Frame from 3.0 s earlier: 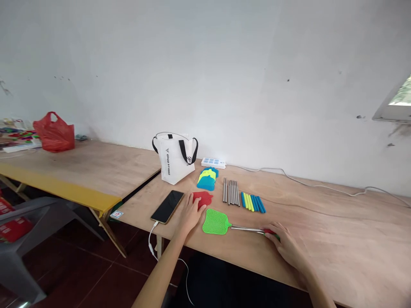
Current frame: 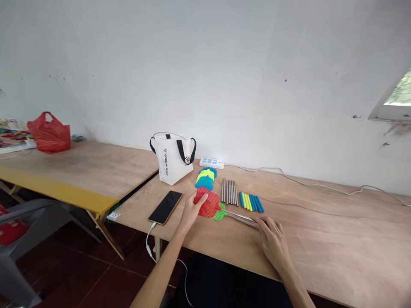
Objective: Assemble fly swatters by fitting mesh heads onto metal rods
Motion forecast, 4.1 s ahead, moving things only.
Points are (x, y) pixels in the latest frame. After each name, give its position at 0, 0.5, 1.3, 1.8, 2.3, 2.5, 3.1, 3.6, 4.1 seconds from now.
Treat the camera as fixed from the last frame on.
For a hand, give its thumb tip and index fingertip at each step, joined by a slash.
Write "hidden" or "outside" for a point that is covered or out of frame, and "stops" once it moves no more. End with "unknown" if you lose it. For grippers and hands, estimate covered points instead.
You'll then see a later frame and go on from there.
red fly swatter: (208, 203) (209, 203) (216, 207) (229, 216) (231, 217) (229, 215) (211, 212) (212, 213) (214, 216)
green fly swatter: (219, 213) (219, 213) (219, 213) (219, 213) (219, 213) (219, 213) (219, 213) (216, 203) (216, 203)
left hand: (208, 194)/(208, 198) (208, 194)/(209, 197) (215, 197)/(215, 200) (229, 207)/(229, 210) (231, 210)/(231, 213) (228, 206)/(229, 210) (213, 204)/(211, 202) (212, 206)/(209, 198) (209, 208)/(211, 204)
right hand: (263, 230)/(251, 218) (258, 227)/(249, 218) (262, 223)/(260, 217) (249, 226)/(245, 222) (250, 226)/(244, 226) (248, 225)/(242, 222) (258, 232)/(258, 232) (261, 229)/(255, 224) (265, 230)/(254, 221)

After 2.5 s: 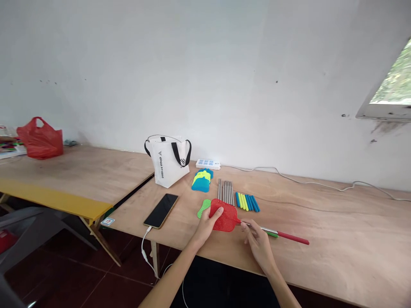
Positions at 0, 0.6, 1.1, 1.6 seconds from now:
red fly swatter: (224, 216) (207, 213) (208, 214) (210, 218)
green fly swatter: (205, 209) (205, 209) (212, 205) (212, 205)
left hand: (224, 207)/(225, 211) (209, 206)/(207, 203) (208, 207)/(206, 199) (206, 210)/(207, 205)
right hand: (243, 225)/(238, 222) (255, 232)/(255, 232) (258, 228)/(252, 223) (261, 229)/(250, 220)

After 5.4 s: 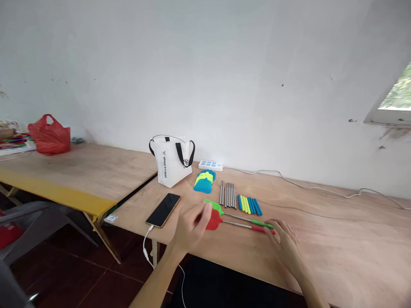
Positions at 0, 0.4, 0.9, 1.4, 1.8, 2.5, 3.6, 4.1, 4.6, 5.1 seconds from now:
red fly swatter: (213, 220) (213, 220) (213, 220) (213, 220) (213, 220) (198, 211) (191, 212) (192, 213) (188, 212) (177, 206)
left hand: (209, 203)/(208, 213) (203, 208)/(202, 218) (203, 208)/(201, 218) (203, 208)/(201, 218) (204, 208)/(202, 218) (225, 219)/(223, 222) (223, 219)/(216, 226) (224, 219)/(219, 225) (223, 219)/(214, 225) (210, 214)/(200, 220)
right hand: (265, 228)/(263, 224) (260, 233)/(258, 229) (258, 233)/(259, 234) (258, 233)/(257, 233) (258, 234)/(257, 234) (260, 231)/(259, 230) (264, 231)/(260, 231) (278, 230)/(275, 232) (272, 232)/(267, 231) (298, 236)/(297, 233)

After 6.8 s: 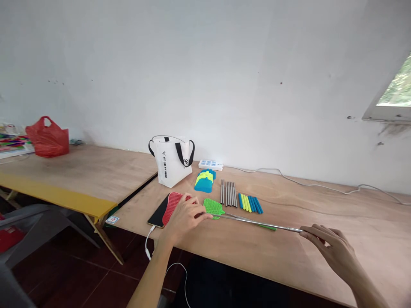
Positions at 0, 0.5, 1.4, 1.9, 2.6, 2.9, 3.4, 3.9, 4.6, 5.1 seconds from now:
red fly swatter: (173, 207) (176, 208) (185, 211) (194, 218) (194, 220) (194, 218) (189, 212) (191, 211) (181, 208) (176, 207)
left hand: (212, 211)/(202, 220) (216, 215)/(206, 223) (226, 220)/(217, 228) (237, 231)/(224, 236) (238, 235)/(225, 237) (234, 231)/(222, 233) (229, 218)/(220, 225) (224, 220)/(217, 225) (216, 213)/(210, 221) (215, 214)/(207, 222)
right hand: (303, 235)/(299, 232) (294, 235)/(289, 233) (274, 231)/(272, 234) (246, 233)/(244, 238) (246, 237)/(246, 241) (256, 233)/(255, 238) (272, 229)/(272, 234) (274, 232)/(271, 234) (319, 242)/(314, 237) (304, 239)/(299, 235)

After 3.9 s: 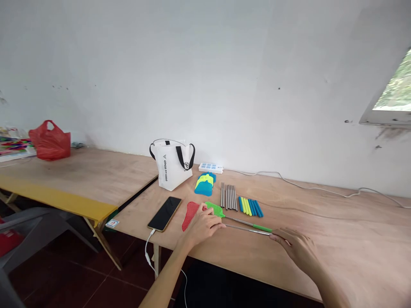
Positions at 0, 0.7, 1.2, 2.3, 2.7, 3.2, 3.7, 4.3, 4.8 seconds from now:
red fly swatter: (191, 214) (182, 211) (176, 210) (186, 215) (186, 214) (196, 223) (198, 223) (197, 224) (199, 220)
left hand: (225, 223)/(217, 229) (216, 216)/(210, 224) (216, 217)/(207, 225) (228, 224)/(216, 231) (228, 225)/(216, 231) (240, 239)/(226, 242) (238, 239)/(228, 242) (240, 243)/(224, 242) (235, 237)/(224, 241)
right hand: (275, 236)/(272, 238) (321, 246)/(316, 241) (305, 243)/(300, 239) (272, 236)/(269, 236) (270, 236)/(267, 237) (246, 242)/(247, 251) (247, 242)/(241, 244) (244, 243)/(248, 252) (249, 242)/(250, 250)

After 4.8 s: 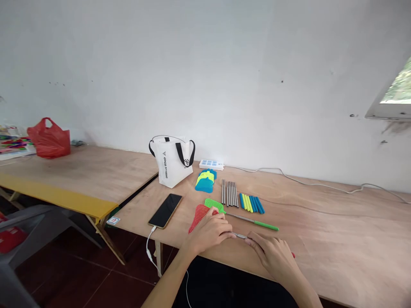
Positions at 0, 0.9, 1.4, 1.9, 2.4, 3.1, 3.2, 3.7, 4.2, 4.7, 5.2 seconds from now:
red fly swatter: (200, 217) (191, 212) (169, 214) (163, 218) (193, 222) (204, 223) (205, 221) stops
left hand: (236, 234)/(226, 238) (226, 224)/(216, 230) (202, 225)/(192, 231) (200, 235)/(189, 241) (229, 241)/(218, 244) (239, 240)/(230, 242) (238, 236)/(230, 238) (229, 226)/(227, 226) (229, 225)/(229, 227) (227, 223)/(228, 226) (230, 227)/(229, 227)
right hand: (250, 239)/(252, 246) (271, 238)/(271, 246) (313, 258)/(312, 260) (307, 277)/(308, 284) (261, 252)/(265, 263) (245, 240)/(252, 250) (244, 235)/(250, 244) (250, 233)/(246, 232) stops

